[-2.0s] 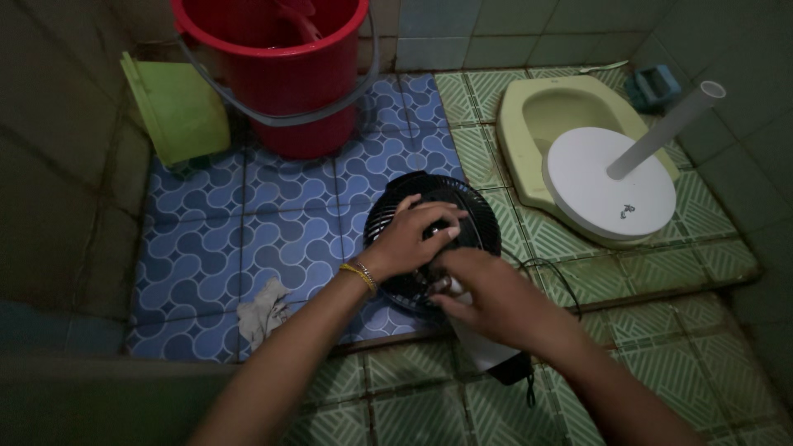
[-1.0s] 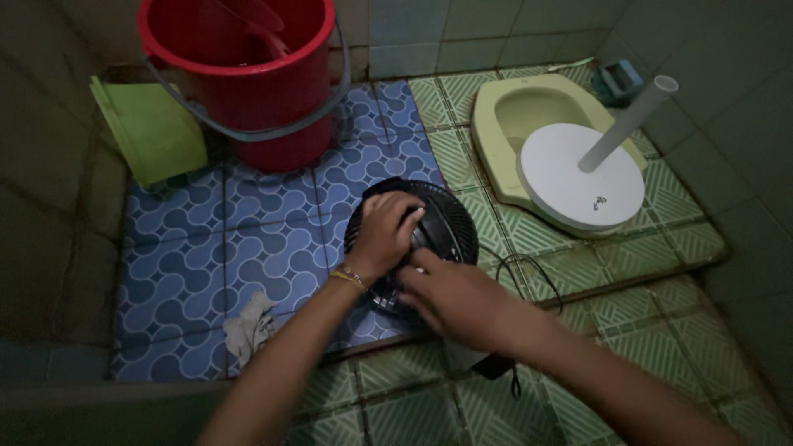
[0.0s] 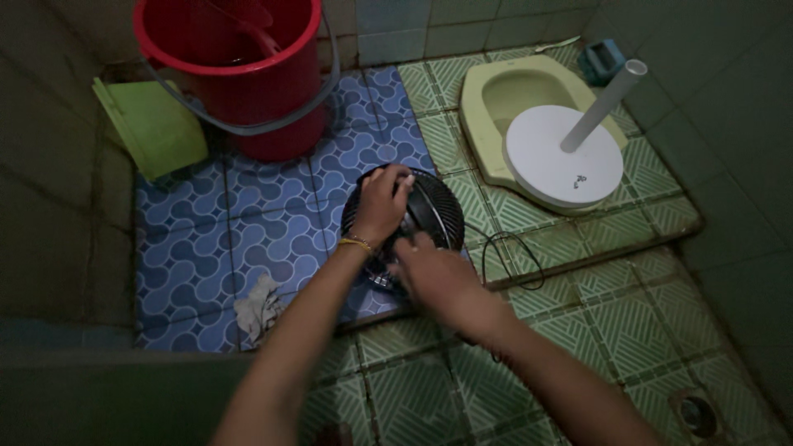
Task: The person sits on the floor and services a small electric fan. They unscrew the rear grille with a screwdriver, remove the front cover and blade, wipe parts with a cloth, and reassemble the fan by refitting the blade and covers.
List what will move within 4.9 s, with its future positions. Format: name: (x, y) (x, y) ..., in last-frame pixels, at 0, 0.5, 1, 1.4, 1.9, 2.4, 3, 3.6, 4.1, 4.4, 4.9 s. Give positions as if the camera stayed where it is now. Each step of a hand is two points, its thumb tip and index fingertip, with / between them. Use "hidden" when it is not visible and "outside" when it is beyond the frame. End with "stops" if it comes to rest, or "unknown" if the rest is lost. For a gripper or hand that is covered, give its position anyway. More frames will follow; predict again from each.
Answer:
right hand: (395, 270)/(401, 253) (393, 280)/(383, 252) (395, 271)/(397, 242) (390, 272)/(385, 245) (393, 273)/(393, 249) (391, 260)/(403, 241) (408, 277)/(384, 251) (411, 272)/(390, 256) (404, 271)/(392, 239) (409, 269)/(401, 248) (397, 256)/(411, 238)

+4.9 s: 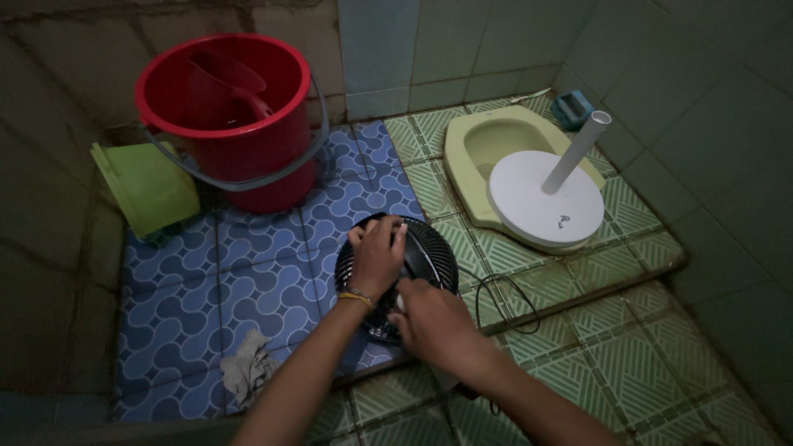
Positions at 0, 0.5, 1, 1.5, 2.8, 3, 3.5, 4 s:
black fan head with white housing: (408, 276) (407, 283) (407, 283) (407, 283) (414, 295) (413, 298) (419, 287) (418, 288)
screwdriver with stars-and-stripes handle: (401, 302) (406, 303) (412, 308) (448, 290) (539, 366) (547, 333) (545, 262) (582, 248)
left hand: (404, 230)/(400, 221) (385, 211)/(385, 210) (340, 308)/(341, 303) (345, 238)/(343, 232) (353, 223)/(358, 228) (336, 246)/(343, 249) (328, 281)/(333, 286) (344, 315)/(342, 311)
right hand: (393, 317)/(406, 298) (387, 318)/(401, 301) (394, 335)/(399, 311) (424, 312)/(424, 304) (518, 360)/(509, 357) (533, 333)/(522, 332) (530, 248)/(519, 257) (565, 241)/(567, 251)

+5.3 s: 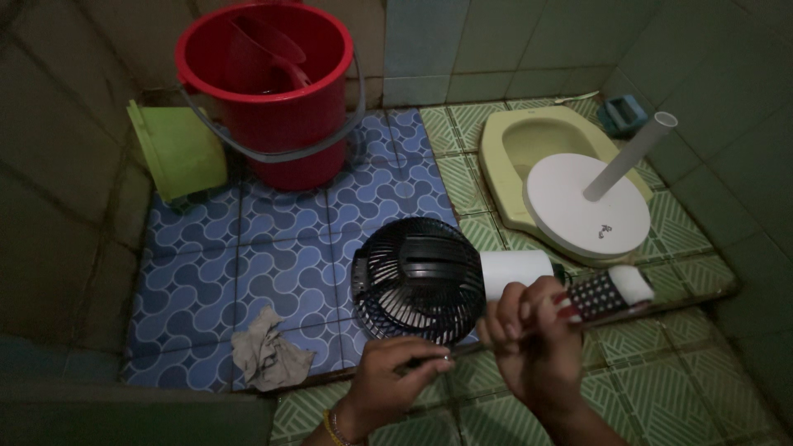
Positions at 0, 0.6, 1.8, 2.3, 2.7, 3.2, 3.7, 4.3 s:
screwdriver with stars-and-stripes handle: (558, 311) (532, 298) (420, 323) (420, 326) (411, 326) (413, 308) (410, 322) hidden
left hand: (445, 367)/(443, 354) (439, 359)/(438, 348) (397, 352)/(402, 342) (394, 351)/(406, 330) (389, 346)/(404, 325) (347, 289)/(335, 267) (378, 250)/(355, 229) (420, 263)/(389, 224)
right hand: (552, 304)/(531, 317) (525, 297)/(510, 305) (415, 344)/(413, 300) (418, 348)/(414, 307) (412, 345)/(406, 308) (408, 329)/(407, 288) (403, 341)/(401, 302) (385, 363)/(371, 330)

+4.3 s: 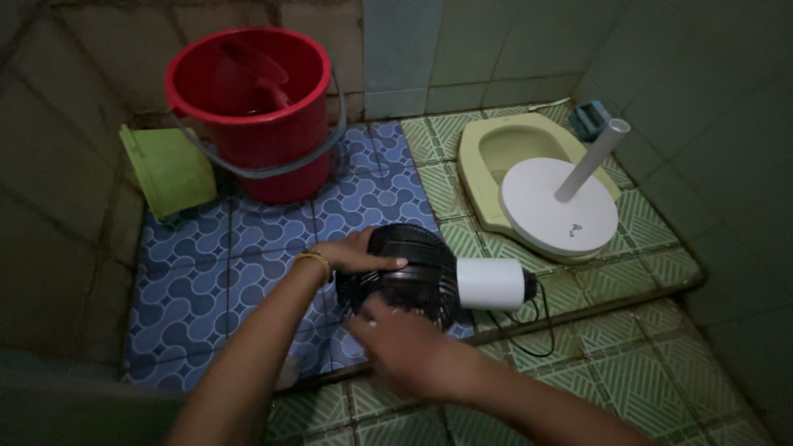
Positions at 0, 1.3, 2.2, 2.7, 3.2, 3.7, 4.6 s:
left hand: (402, 267)/(375, 231) (403, 277)/(370, 236) (391, 274)/(359, 239) (390, 288)/(353, 252) (394, 288)/(348, 258) (393, 286)/(350, 254) (391, 287)/(348, 261)
right hand: (367, 359)/(353, 329) (372, 339)/(364, 315) (362, 321)/(370, 282) (371, 333)/(359, 307) (369, 334)/(371, 298) (373, 321)/(376, 290) (378, 342)/(371, 301)

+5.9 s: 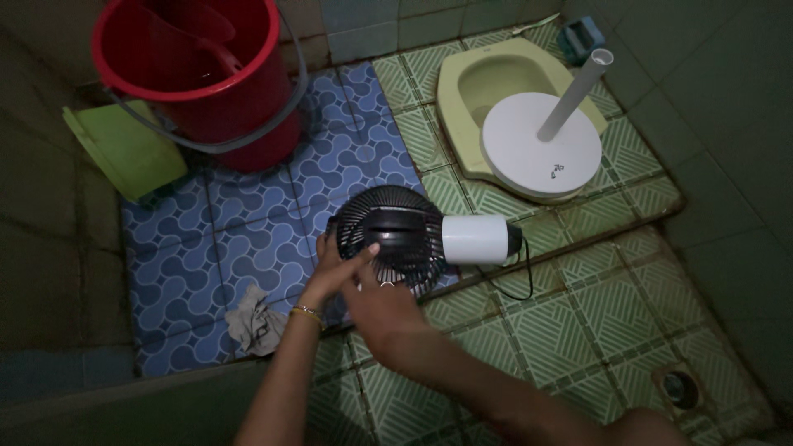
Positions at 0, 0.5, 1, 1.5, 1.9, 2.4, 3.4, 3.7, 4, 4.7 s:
left hand: (377, 247)/(339, 219) (379, 242)/(334, 213) (381, 243)/(337, 218) (373, 247)/(343, 228) (381, 241)/(342, 224) (378, 246)/(342, 225) (378, 247)/(342, 240) stops
right hand: (375, 319)/(357, 282) (371, 301)/(358, 271) (373, 299)/(354, 272) (357, 285)/(357, 266) (354, 292)/(370, 246) (377, 290)/(361, 267) (362, 285)/(367, 257) (362, 283)/(372, 247) (361, 279)/(374, 247) (357, 288)/(371, 264)

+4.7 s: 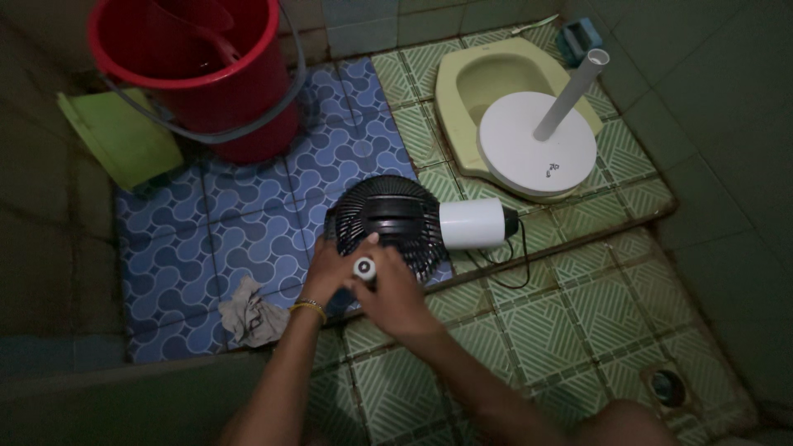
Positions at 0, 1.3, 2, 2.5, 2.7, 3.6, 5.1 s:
black fan head with white housing: (404, 229) (406, 231) (405, 230) (397, 235) (390, 238) (379, 241) (378, 241)
screwdriver with stars-and-stripes handle: (363, 271) (510, 268) (518, 258) (496, 220) (484, 227) (567, 166) (566, 197)
left hand: (375, 239)/(339, 231) (373, 238)/(345, 232) (339, 221)/(338, 209) (338, 256)/(326, 246) (337, 268)/(334, 273) (374, 300)/(344, 293) (412, 324)/(401, 307)
right hand: (350, 283)/(364, 259) (500, 263)/(496, 275) (512, 238)/(507, 241) (488, 203)/(479, 206) (471, 214)/(472, 222) (552, 160)/(558, 167) (540, 200)/(536, 200)

